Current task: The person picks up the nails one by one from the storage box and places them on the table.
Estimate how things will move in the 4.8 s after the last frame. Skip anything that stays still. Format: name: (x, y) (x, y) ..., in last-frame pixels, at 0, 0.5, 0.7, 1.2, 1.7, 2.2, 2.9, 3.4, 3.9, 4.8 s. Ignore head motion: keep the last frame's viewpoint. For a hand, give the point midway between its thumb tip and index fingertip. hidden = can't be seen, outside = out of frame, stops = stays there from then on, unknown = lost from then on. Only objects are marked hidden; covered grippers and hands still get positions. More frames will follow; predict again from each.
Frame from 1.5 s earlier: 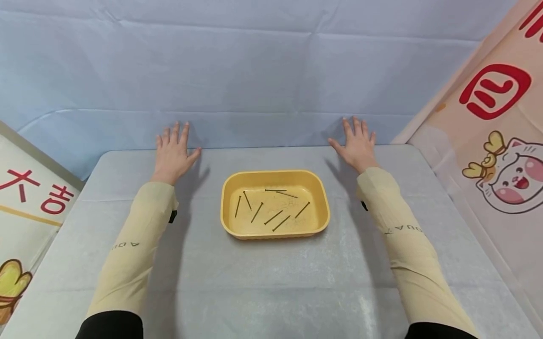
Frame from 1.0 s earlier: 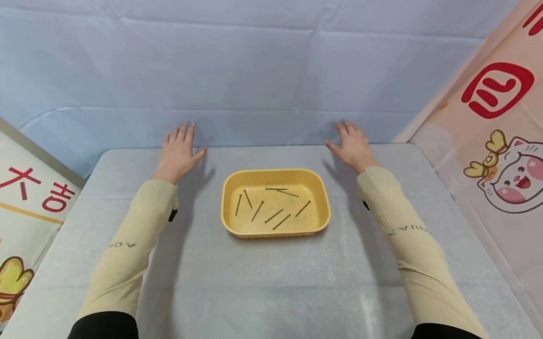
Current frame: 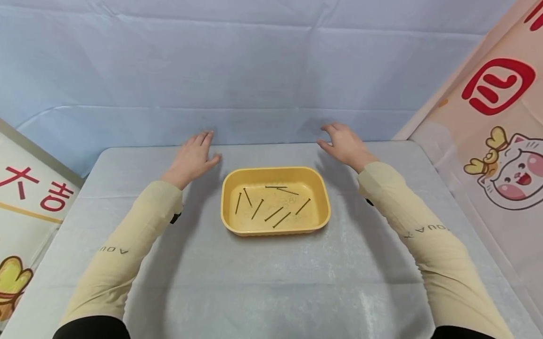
left hand: (223, 144) (230, 148) (232, 148) (237, 151) (242, 157) (243, 160) (243, 167) (242, 171) (241, 175) (238, 181)
right hand: (326, 136) (320, 138) (317, 140) (311, 144) (306, 151) (302, 155) (296, 159) (292, 162) (288, 168) (282, 174)

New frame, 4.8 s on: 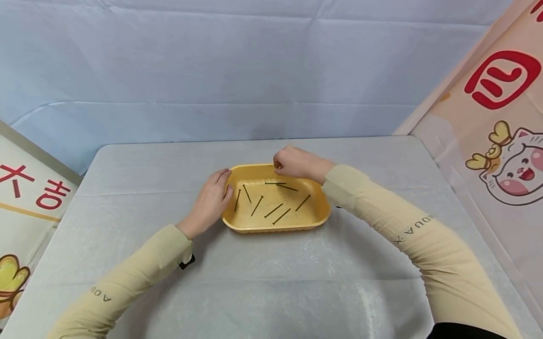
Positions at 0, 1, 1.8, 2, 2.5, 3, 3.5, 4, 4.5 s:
right hand: (281, 170) (283, 177) (286, 179) (285, 181) (283, 183) (284, 186) (285, 189) (285, 184) (289, 181)

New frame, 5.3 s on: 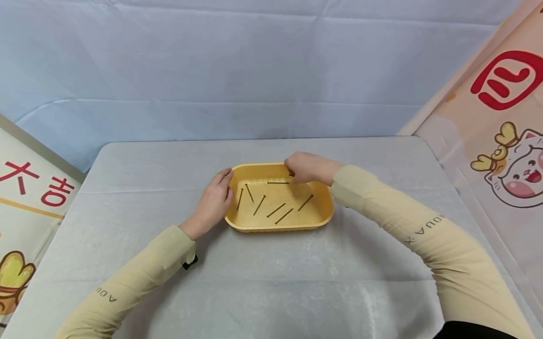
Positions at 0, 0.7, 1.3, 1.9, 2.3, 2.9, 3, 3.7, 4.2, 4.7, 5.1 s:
dark metal nail: (293, 176) (301, 171) (312, 168) (322, 168) (328, 166) (336, 164) (336, 163) (341, 161) (342, 162) (342, 166) (342, 169)
right hand: (299, 178) (308, 173) (315, 168) (323, 167) (330, 164) (337, 160) (338, 159) (342, 158) (344, 159) (345, 162) (345, 165)

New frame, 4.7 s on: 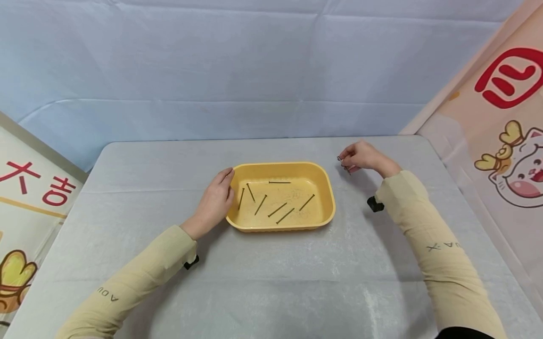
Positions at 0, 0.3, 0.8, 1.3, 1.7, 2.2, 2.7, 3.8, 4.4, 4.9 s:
dark metal nail: (344, 165) (344, 169) (343, 173) (342, 176) stops
right hand: (347, 161) (347, 164) (347, 169) (346, 172) (346, 171) (346, 168) (341, 166) (329, 161) (323, 162) (315, 162)

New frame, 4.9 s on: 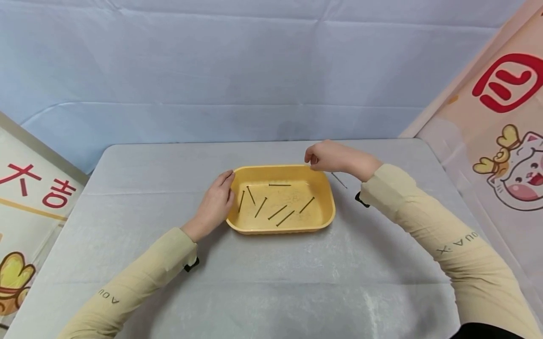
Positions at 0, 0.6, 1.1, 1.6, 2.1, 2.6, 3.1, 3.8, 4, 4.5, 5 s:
right hand: (315, 165) (303, 167) (295, 169) (286, 171) (280, 174) (279, 179) (279, 182) (282, 184) (283, 185) (281, 189) (279, 190)

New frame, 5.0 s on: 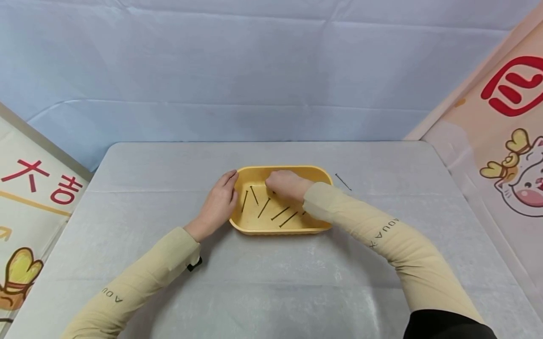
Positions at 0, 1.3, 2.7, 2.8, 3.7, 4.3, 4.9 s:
dark metal nail: hidden (273, 194) (279, 192) (280, 192) (288, 186) (293, 184) (300, 182)
right hand: (283, 191) (279, 190) (287, 188) (287, 188) (297, 186) (301, 183) (303, 182)

